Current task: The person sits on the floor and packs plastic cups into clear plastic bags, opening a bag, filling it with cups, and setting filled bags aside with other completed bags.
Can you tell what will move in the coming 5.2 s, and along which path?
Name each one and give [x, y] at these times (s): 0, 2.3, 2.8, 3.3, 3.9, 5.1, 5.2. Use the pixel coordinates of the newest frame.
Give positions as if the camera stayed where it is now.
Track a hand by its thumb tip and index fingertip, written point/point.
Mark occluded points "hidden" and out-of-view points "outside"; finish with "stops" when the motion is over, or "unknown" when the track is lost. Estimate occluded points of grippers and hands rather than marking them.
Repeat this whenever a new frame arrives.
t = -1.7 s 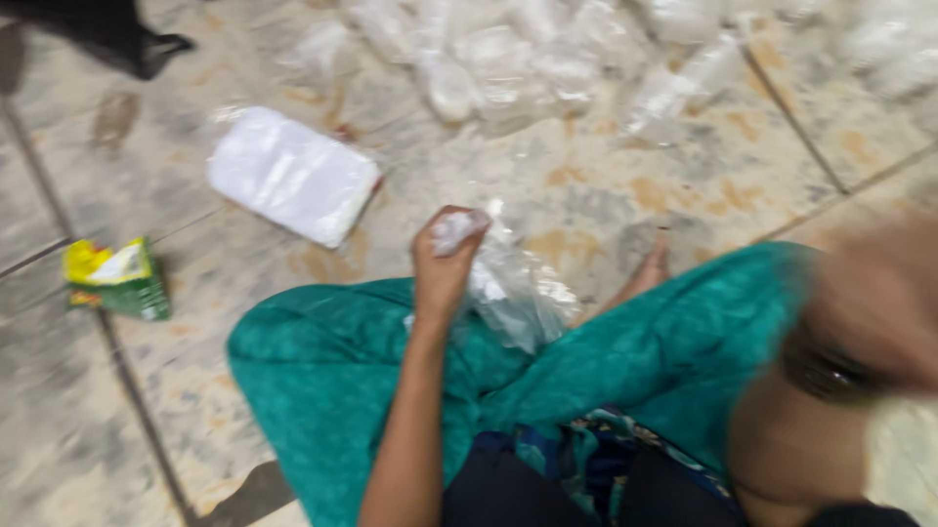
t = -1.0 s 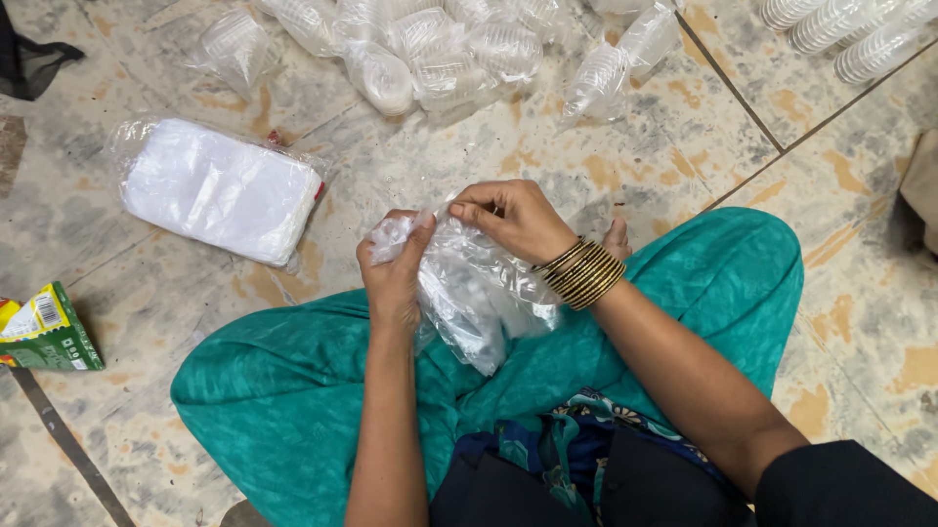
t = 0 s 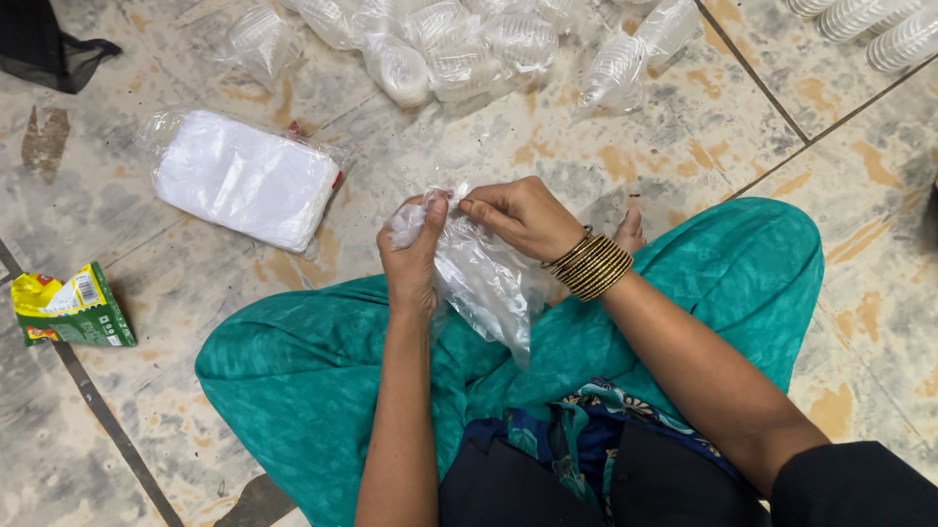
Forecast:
bunch of empty clear plastic bags: [476, 281] hidden hidden [434, 256] [474, 287] [461, 304] [464, 299]
single clear plastic bag: [491, 256] hidden hidden [455, 234] [474, 255] [492, 258] [494, 256]
right hand: [468, 207]/[466, 210] [447, 212]/[443, 192] [448, 211]/[442, 186] [441, 187]/[426, 177] [488, 214]/[472, 220] [494, 234]/[493, 212] [494, 231]/[498, 199]

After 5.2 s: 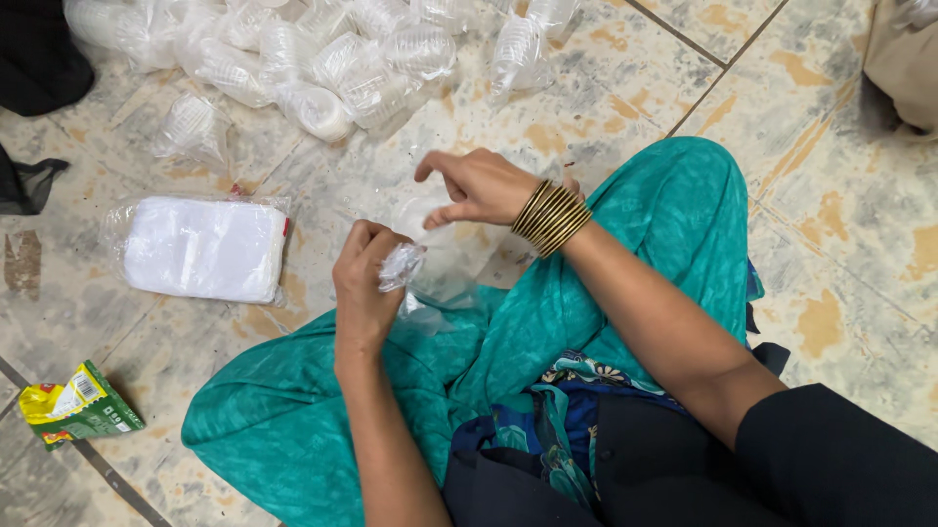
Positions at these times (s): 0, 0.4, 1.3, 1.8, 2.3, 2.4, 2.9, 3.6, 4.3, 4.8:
bunch of empty clear plastic bags: [419, 297] [430, 298] [399, 312] [425, 317] [436, 313] [426, 315] [413, 313] [424, 315] [411, 313] [416, 316]
single clear plastic bag: [440, 249] [439, 268] [409, 269] [427, 266] [437, 272] [432, 272] [423, 285] [433, 287] [419, 289] [423, 282]
stack of clear plastic cups: [447, 249] hidden hidden [426, 277] [435, 283] [433, 283] [433, 291] [445, 295] [437, 297] [427, 291]
left hand: [411, 260]/[407, 242] [410, 280]/[412, 255] [408, 274]/[381, 259] [441, 296]/[395, 285] [442, 280]/[410, 251] [421, 276]/[404, 244] [393, 281]/[404, 257] [414, 277]/[414, 255] [387, 268]/[385, 245] [390, 277]/[385, 253]
right hand: [434, 225]/[432, 194] [425, 251]/[412, 237] [411, 263]/[401, 236] [427, 251]/[426, 218] [437, 258]/[430, 233] [438, 260]/[431, 239] [408, 255]/[403, 247] [407, 240]/[409, 246] [408, 269]/[393, 260] [414, 286]/[408, 255]

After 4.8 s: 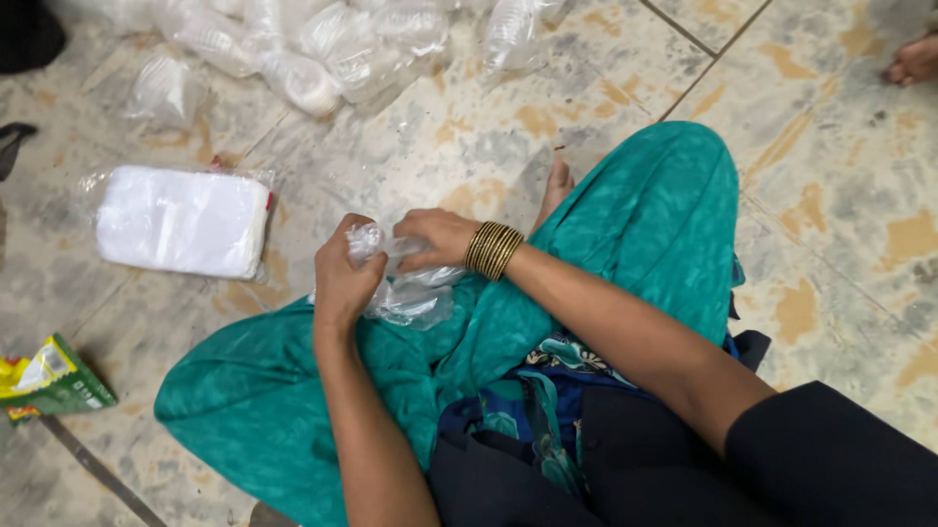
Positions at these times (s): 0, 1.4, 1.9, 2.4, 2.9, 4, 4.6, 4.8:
bunch of empty clear plastic bags: [403, 297] [430, 316] [415, 323] [403, 324] [408, 327] [404, 327] [411, 330] [412, 329]
single clear plastic bag: [410, 263] [417, 223] [399, 246] [398, 246] [401, 257] stops
stack of clear plastic cups: [416, 268] [437, 248] [406, 265] [401, 261] [405, 270] [410, 275] stops
left hand: [378, 257]/[373, 233] [421, 244]/[410, 223] [393, 254]/[396, 233] [380, 260]/[384, 240] [391, 266]/[393, 255] [400, 256]/[399, 247] [415, 284]/[405, 259] [415, 281]/[407, 256]
right hand: [402, 268]/[396, 237] [402, 198]/[408, 169] [398, 227]/[375, 200] [397, 232]/[372, 211] [388, 237]/[382, 229] [396, 233]/[406, 237] [412, 244]/[423, 249] [410, 247]/[424, 250]

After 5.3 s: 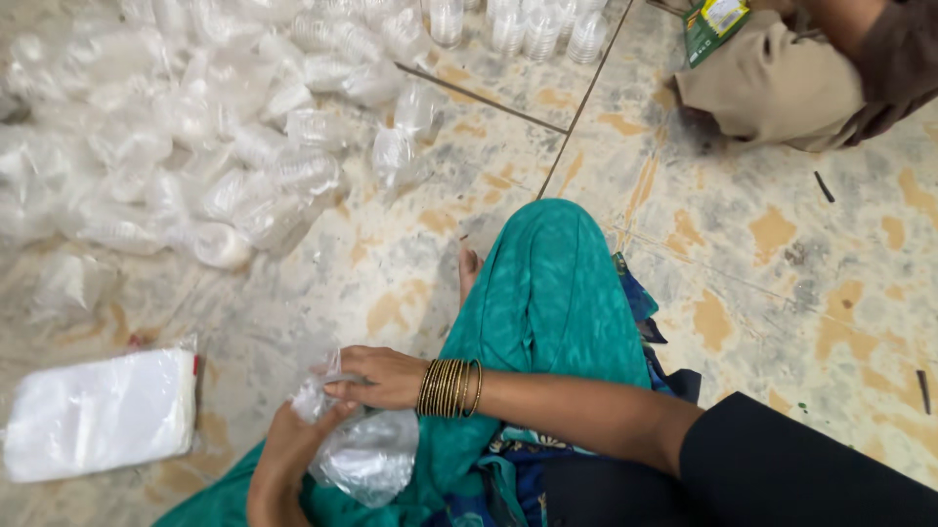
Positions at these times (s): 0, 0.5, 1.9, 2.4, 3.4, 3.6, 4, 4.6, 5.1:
bunch of empty clear plastic bags: [363, 454] [375, 444] [384, 423] [380, 422] [388, 416] [388, 417] [386, 414] [335, 424] [349, 435]
single clear plastic bag: [340, 392] [350, 376] [362, 374] [372, 378] [363, 372] [365, 373] [363, 374] [322, 372] [332, 379]
left hand: [349, 403]/[341, 386] [357, 401]/[346, 390] [378, 368]/[356, 375] [378, 373]/[365, 368] [383, 370]/[373, 365] [384, 369]/[376, 364] [385, 371]/[371, 369] [279, 405]/[274, 385] [327, 382]/[312, 348]
right hand: [335, 391]/[319, 369] [344, 385]/[333, 363] [357, 357]/[356, 351] [364, 363]/[365, 362] [368, 361]/[380, 357] [373, 360]/[377, 355] [368, 367]/[382, 361] [358, 339]/[355, 349] [356, 347]/[345, 349]

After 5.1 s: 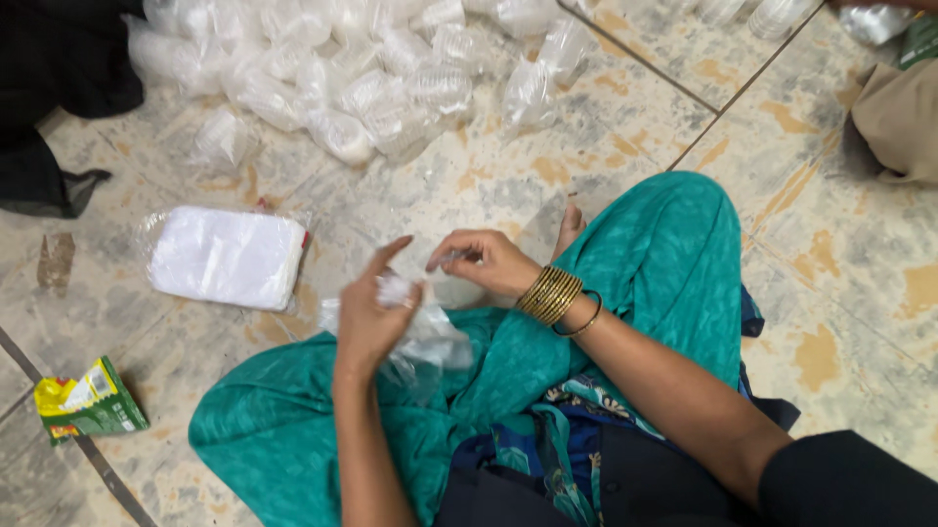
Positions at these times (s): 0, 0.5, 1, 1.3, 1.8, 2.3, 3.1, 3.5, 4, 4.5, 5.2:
bunch of empty clear plastic bags: [421, 344] [401, 342] [413, 339] [420, 344] [412, 334] [418, 337] [399, 321] [385, 341] [398, 351] [415, 357] [429, 384]
single clear plastic bag: [418, 290] [456, 318] [456, 270] [464, 282] [454, 280] [447, 280] [440, 236] [439, 256] [426, 280] [418, 282] [448, 326]
stack of clear plastic cups: hidden [454, 327] [455, 278] [469, 293] [457, 290] [448, 289] [446, 242] [443, 259] [427, 285] [419, 287] [453, 336]
left hand: [414, 291]/[408, 256] [441, 326]/[428, 325] [411, 309]/[427, 247] [414, 311]/[431, 250] [396, 310]/[418, 255] [404, 302]/[427, 263] [366, 313]/[380, 263] [371, 307]/[375, 269] [381, 289]/[395, 269] [388, 267]/[395, 265] [419, 292]/[420, 287]
right hand: [445, 269]/[434, 267] [482, 313]/[483, 295] [491, 269]/[484, 232] [498, 263]/[486, 243] [502, 255]/[499, 243] [481, 292]/[449, 220] [475, 228]/[471, 232] [468, 241]/[452, 231] [467, 270]/[476, 282] [464, 260]/[464, 268] [438, 299]/[425, 289]

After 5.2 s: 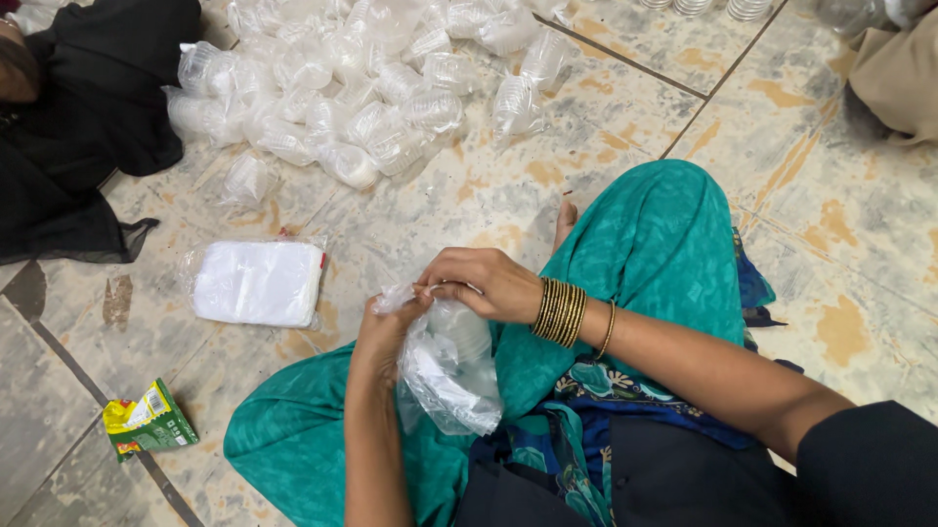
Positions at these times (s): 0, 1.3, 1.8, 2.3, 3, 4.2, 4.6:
bunch of empty clear plastic bags: [444, 381] [447, 357] [454, 362] [466, 362] [468, 361] [452, 353] [452, 355]
single clear plastic bag: [454, 322] [431, 291] [445, 299] [469, 292] [462, 301] [433, 300] [444, 304]
stack of clear plastic cups: [460, 331] [434, 295] [447, 303] [472, 297] [464, 308] [434, 306] [449, 307]
left hand: [427, 294]/[429, 290] [409, 279]/[415, 282] [417, 280]/[422, 284] [454, 295]/[438, 285] [445, 299]/[438, 299] [428, 287]/[413, 290] [429, 284]/[422, 282]
right hand: [439, 294]/[426, 286] [452, 269]/[445, 264] [447, 271]/[442, 269] [464, 278]/[461, 266] [455, 295]/[449, 269] [443, 252]/[439, 244] [437, 282]/[438, 276]

